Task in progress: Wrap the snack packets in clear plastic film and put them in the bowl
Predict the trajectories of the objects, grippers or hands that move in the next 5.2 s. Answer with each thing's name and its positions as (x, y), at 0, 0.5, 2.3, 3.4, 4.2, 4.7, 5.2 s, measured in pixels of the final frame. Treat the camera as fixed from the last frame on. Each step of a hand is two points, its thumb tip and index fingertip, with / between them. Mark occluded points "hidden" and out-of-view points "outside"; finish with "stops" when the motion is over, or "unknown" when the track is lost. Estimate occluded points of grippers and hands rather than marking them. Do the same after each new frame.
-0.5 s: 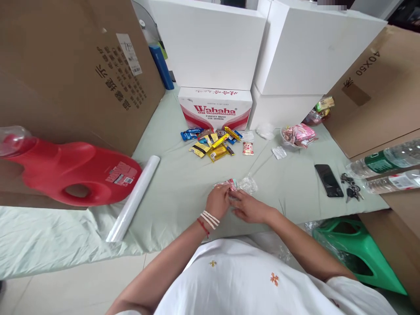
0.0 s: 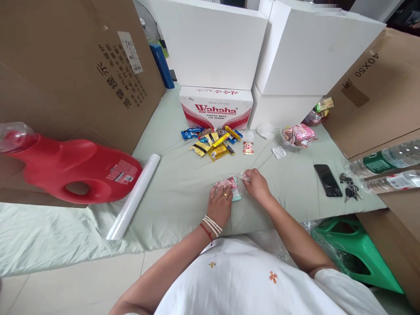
red and green snack packet: (231, 188) (220, 187) hidden (296, 124) stops
clear plastic film sheet: (239, 184) (220, 186) hidden (296, 124) stops
small piece of clear plastic film: (279, 152) (279, 152) (279, 152) (276, 156) (241, 192) (238, 198) (239, 200)
left hand: (229, 198)/(235, 191) (226, 209)/(235, 197) (198, 214)/(200, 213) (204, 215)/(205, 214) (234, 195)/(231, 194) (237, 195)/(234, 192) (229, 197)/(234, 196)
right hand: (244, 181)/(242, 180) (226, 184)/(220, 183) (294, 118)/(297, 120) (275, 164)/(272, 165) (242, 192)/(239, 194) (242, 197)/(238, 199) (242, 191)/(242, 194)

